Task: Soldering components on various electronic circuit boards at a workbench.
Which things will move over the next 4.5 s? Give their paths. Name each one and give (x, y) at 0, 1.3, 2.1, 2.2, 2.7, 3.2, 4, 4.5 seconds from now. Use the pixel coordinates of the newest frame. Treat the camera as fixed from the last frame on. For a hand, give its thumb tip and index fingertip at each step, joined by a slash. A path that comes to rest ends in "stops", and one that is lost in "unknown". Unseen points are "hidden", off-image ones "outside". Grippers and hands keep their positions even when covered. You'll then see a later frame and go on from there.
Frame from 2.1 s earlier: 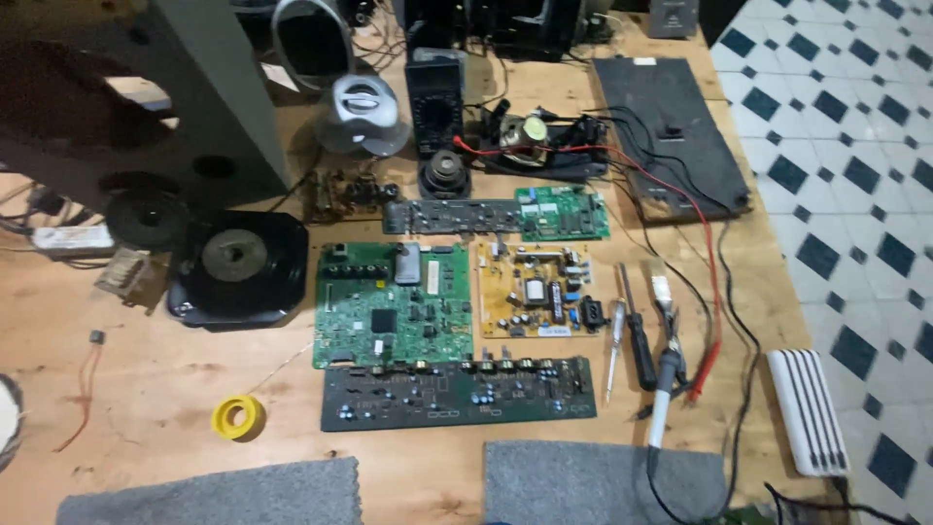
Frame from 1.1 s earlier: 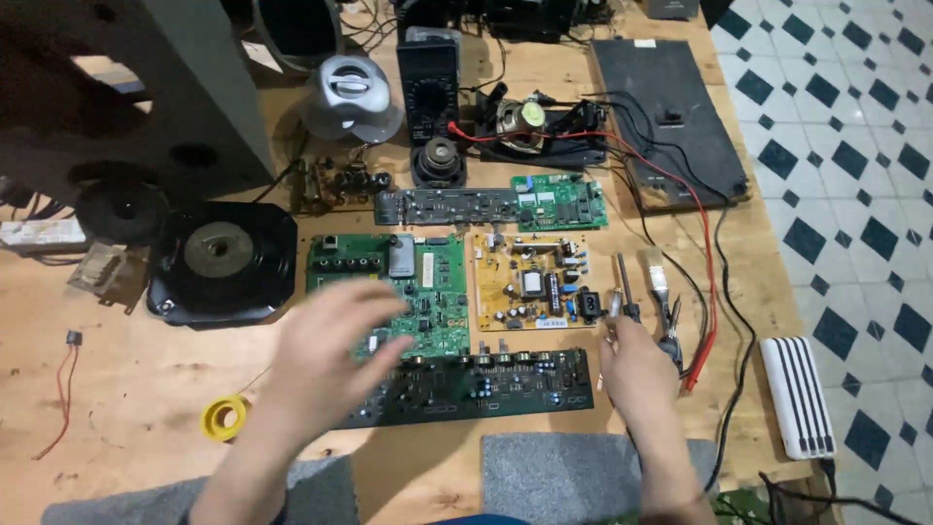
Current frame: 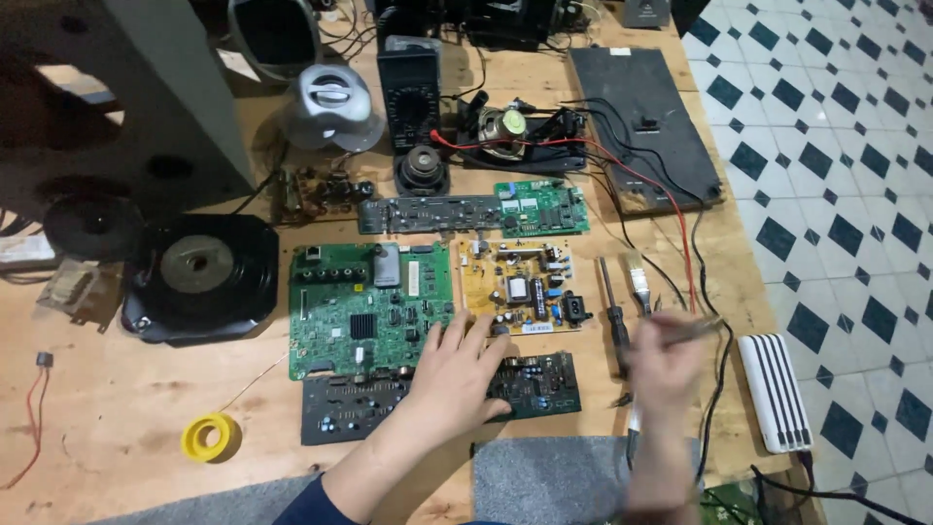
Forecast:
yellow solder wire spool: (210, 436) (213, 432) (169, 415) (182, 411) (285, 352) (284, 363) (429, 293) (414, 283)
grey and white soldering iron: (636, 416) (647, 375) (669, 385) (676, 384) (726, 369) (685, 319) (600, 336) (563, 334)
clear tester screwdriver: (685, 332) (600, 368) stops
left hand: (509, 411)/(507, 338) (205, 430)/(193, 435) (161, 405)/(142, 398) (178, 403)/(160, 391) (295, 358)/(286, 335) (310, 351)/(321, 330) (443, 291)/(447, 277) (425, 277)/(429, 264)
right hand: (635, 326)/(643, 319) (636, 414)/(651, 390) (689, 435)/(668, 423) (702, 423)/(691, 414) (785, 380)/(758, 364) (667, 300)/(670, 313) (552, 302)/(552, 309) (508, 311)/(513, 315)

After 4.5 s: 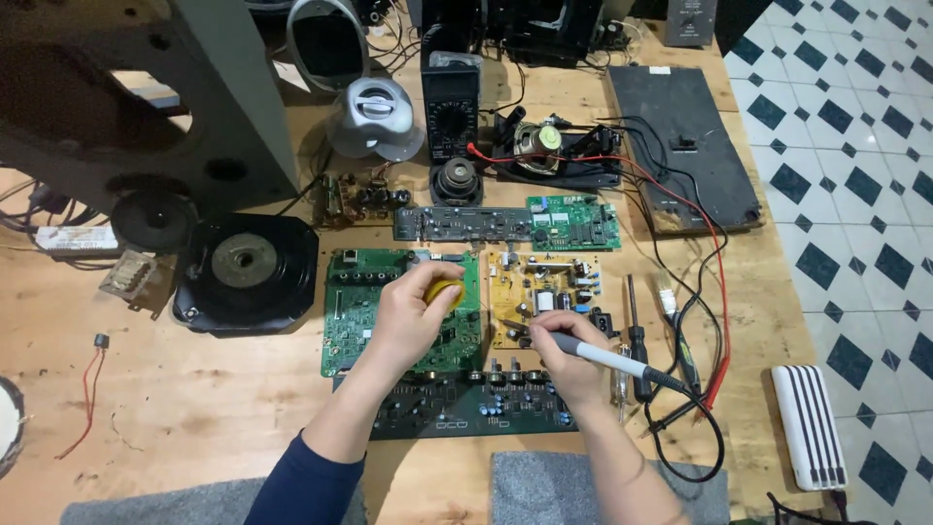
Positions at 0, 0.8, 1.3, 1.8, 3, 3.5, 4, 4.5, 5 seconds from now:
yellow solder wire spool: (443, 293) (445, 295) (460, 304) (457, 300) (455, 297) (451, 296) (450, 296) (456, 299) (462, 302)
grey and white soldering iron: (589, 351) (595, 348) (602, 346) (602, 346) (578, 370) (576, 365) (575, 365) (586, 370) (564, 375)
left hand: (454, 287)/(458, 275) (457, 289)/(459, 277) (470, 296)/(472, 284) (468, 295)/(470, 283) (465, 292)/(464, 281) (463, 292)/(463, 279) (461, 290)/(461, 277) (468, 293)/(468, 281) (473, 295)/(472, 284)
right hand: (533, 325)/(539, 329) (541, 320)/(542, 328) (549, 317)/(550, 327) (550, 316)/(552, 327) (530, 324)/(531, 332) (523, 325)/(527, 325) (521, 326)/(528, 326) (540, 327)/(542, 335) (521, 328)/(523, 336)

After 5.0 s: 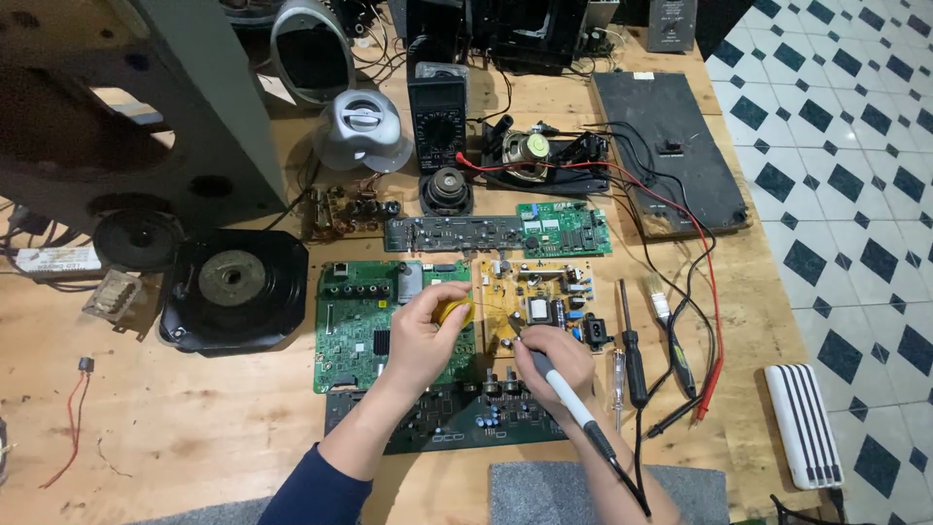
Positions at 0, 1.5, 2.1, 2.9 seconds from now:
yellow solder wire spool: (455, 312) (457, 324) (461, 326) (457, 338)
grey and white soldering iron: (558, 384) (614, 345) (603, 348) (614, 346)
left hand: (465, 305)/(464, 294) (469, 313)/(465, 305) (473, 315)/(470, 307) (470, 327)/(469, 322)
right hand: (514, 337)/(517, 345) (551, 319)/(562, 326) (539, 320)/(548, 327) (546, 327)/(559, 329)

